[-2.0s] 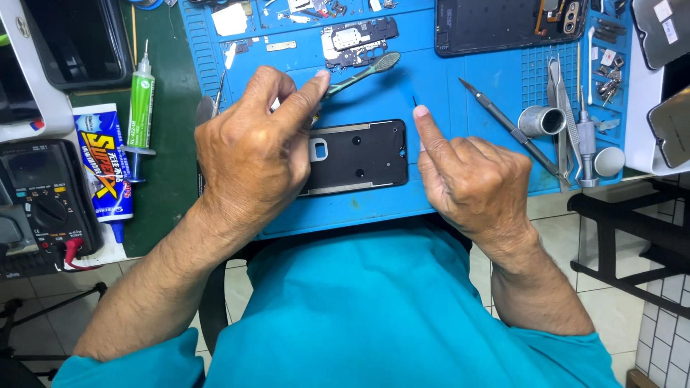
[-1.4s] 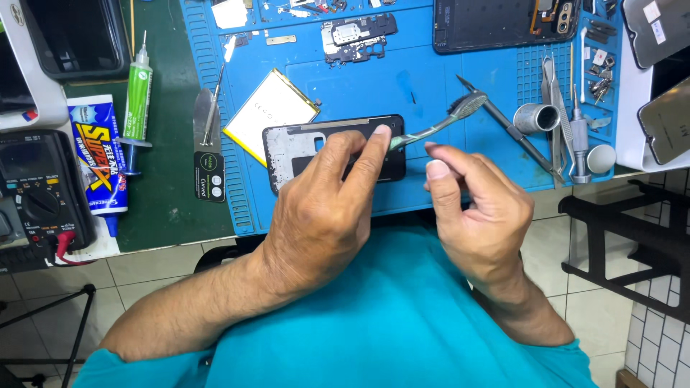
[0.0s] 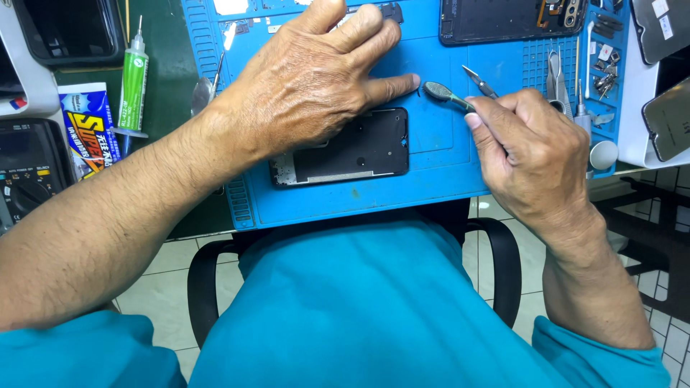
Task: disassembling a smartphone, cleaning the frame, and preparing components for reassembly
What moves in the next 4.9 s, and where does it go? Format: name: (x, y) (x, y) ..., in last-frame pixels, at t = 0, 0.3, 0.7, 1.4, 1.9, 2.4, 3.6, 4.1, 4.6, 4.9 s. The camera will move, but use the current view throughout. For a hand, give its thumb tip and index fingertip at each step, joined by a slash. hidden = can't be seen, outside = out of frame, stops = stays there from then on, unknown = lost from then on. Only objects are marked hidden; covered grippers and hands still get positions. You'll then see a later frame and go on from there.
green toothbrush: (464, 103) (454, 112) (457, 106) (456, 102) (462, 107) (455, 108) (456, 124) (432, 107) stops
left hand: (388, 89)/(424, 75) (398, 90)/(422, 72) (394, 95)/(424, 75) (404, 91)/(414, 74) (401, 93)/(418, 76) (397, 93)/(421, 76) (408, 86)/(405, 65) (414, 83)/(399, 66) stops
right hand: (472, 114)/(474, 100) (470, 116)/(475, 112) (475, 108)/(476, 107) (475, 104)/(475, 104) (479, 107)/(481, 106) (473, 110)/(478, 105) (453, 144)/(455, 139) (435, 145)/(440, 104) (437, 145)/(435, 104) (439, 146)/(435, 107)

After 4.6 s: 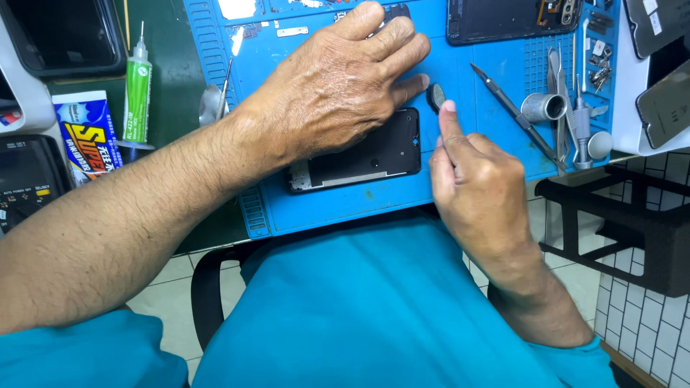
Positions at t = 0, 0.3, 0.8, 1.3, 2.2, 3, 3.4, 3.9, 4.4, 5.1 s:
green toothbrush: (438, 102) (440, 101) (442, 93) (451, 97) (446, 98) (456, 90) (445, 100) (509, 100) (527, 113) (561, 126)
left hand: (431, 86)/(414, 65) (430, 86)/(412, 67) (426, 85)/(415, 65) (429, 84)/(412, 66) (427, 87)/(418, 68) (432, 82)/(411, 65) (432, 85)/(410, 66) (411, 90)/(425, 77) (443, 78)/(432, 47) (453, 38)/(444, 42)
right hand: (448, 144)/(446, 104) (449, 144)/(445, 106) (450, 139)/(444, 102) (457, 138)/(450, 103) (450, 144)/(443, 102) (454, 139)/(448, 98) (452, 146)/(445, 105) (491, 121)/(495, 83) (481, 120)/(486, 115) (472, 103)/(493, 84)

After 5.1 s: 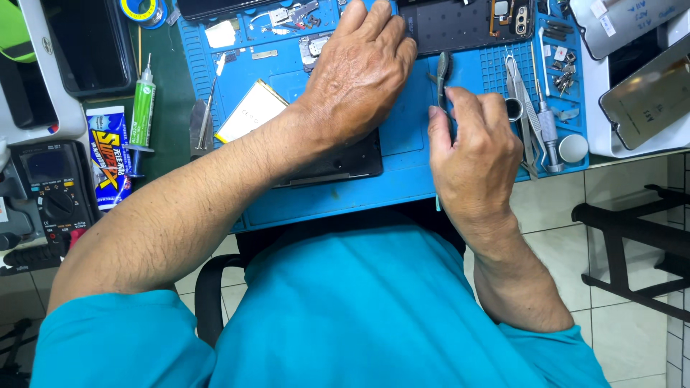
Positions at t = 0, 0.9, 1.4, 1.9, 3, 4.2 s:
green toothbrush: (443, 110) (446, 115) (442, 99) (438, 132) stops
left hand: (399, 51)/(394, 55) (415, 45)/(399, 50) (411, 48)/(401, 45) (344, 91)/(324, 64) (339, 75)/(353, 69) (336, 78)/(344, 67)
right hand: (434, 109)/(449, 91) (431, 109)/(449, 86) (437, 102)/(454, 81) (405, 64)/(414, 50) (438, 22)/(412, 12) outside/(410, 37)

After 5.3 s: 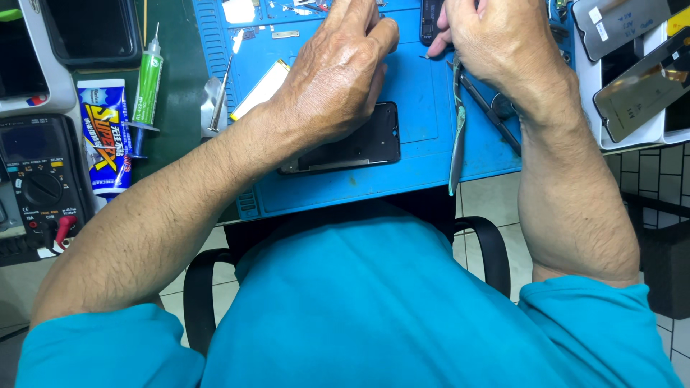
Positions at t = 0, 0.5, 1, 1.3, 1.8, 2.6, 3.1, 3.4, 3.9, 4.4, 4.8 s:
tiny thin black strip: (424, 57) (424, 57) (424, 57) hidden hidden hidden hidden (400, 70) (375, 70) (378, 77) (374, 68)
left hand: (368, 58)/(379, 49) (384, 59)/(385, 56) (377, 55)/(376, 54) (370, 57)/(369, 54) (372, 58)/(370, 54) (423, 46)/(411, 47) (419, 40)/(408, 51) (386, 65)/(392, 83) (357, 69)/(368, 82) (364, 75)/(364, 89) (409, 203)/(399, 217)
right hand: outside/(439, 21) (449, 24)/(451, 33) (429, 51)/(437, 43) (428, 46)/(438, 42) (426, 47)/(442, 42) (432, 47)/(448, 45) (471, 16)/(463, 19) (422, 61)/(413, 74) (392, 61)/(385, 78) (383, 64)/(390, 75) (447, 81)/(424, 95)

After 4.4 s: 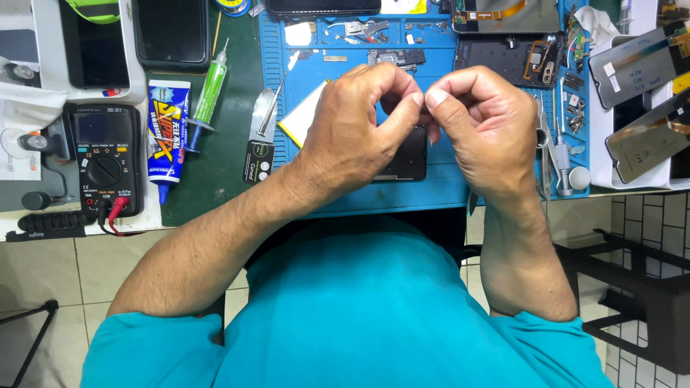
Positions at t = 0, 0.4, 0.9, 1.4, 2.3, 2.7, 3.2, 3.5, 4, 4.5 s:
tiny thin black strip: (424, 100) (422, 93) (419, 83) (417, 73) (427, 72) (420, 73) (421, 81) (423, 81) (421, 85) (423, 89)
left hand: (415, 97)/(411, 109) (469, 197)/(457, 210) (516, 343)/(509, 332) (410, 71)/(411, 85) (420, 81)/(419, 69) (414, 74)/(406, 80) (414, 79)/(409, 87) (409, 78)/(405, 89) (408, 82)/(403, 93) (407, 87)/(404, 97)
right hand: (430, 90)/(434, 100) (492, 108)/(467, 119) (536, 136)/(506, 140) (441, 75)/(423, 84) (436, 73)/(427, 87) (442, 74)/(429, 77) (439, 78)/(427, 82) (471, 63)/(450, 96) (448, 76)/(437, 85) (450, 80)/(448, 103)

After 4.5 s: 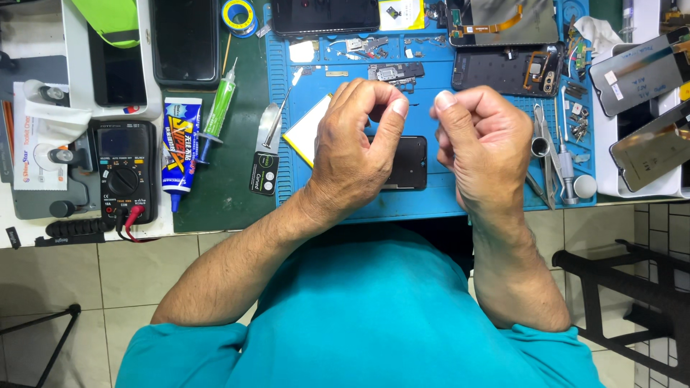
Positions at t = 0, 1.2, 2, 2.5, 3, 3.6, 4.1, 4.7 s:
black phone frame with screen: (403, 165) (403, 165) (403, 165) (403, 165) (403, 165) (383, 163) (426, 246) (396, 162)
tiny thin black strip: (414, 105) hidden hidden hidden hidden (386, 117) stops
left hand: (399, 102)/(398, 111) (399, 148)/(390, 149) (386, 149)/(374, 146) (380, 148)/(367, 151) (373, 133)/(365, 138) (379, 115)/(372, 116) (408, 176)/(399, 162) (372, 118)/(370, 122)
right hand: (443, 94)/(442, 116) (485, 135)/(482, 130) (469, 144)/(468, 139) (478, 140)/(474, 140) (457, 158)/(447, 147) (401, 184)/(437, 123) (436, 299)/(537, 245) (417, 221)/(499, 113)

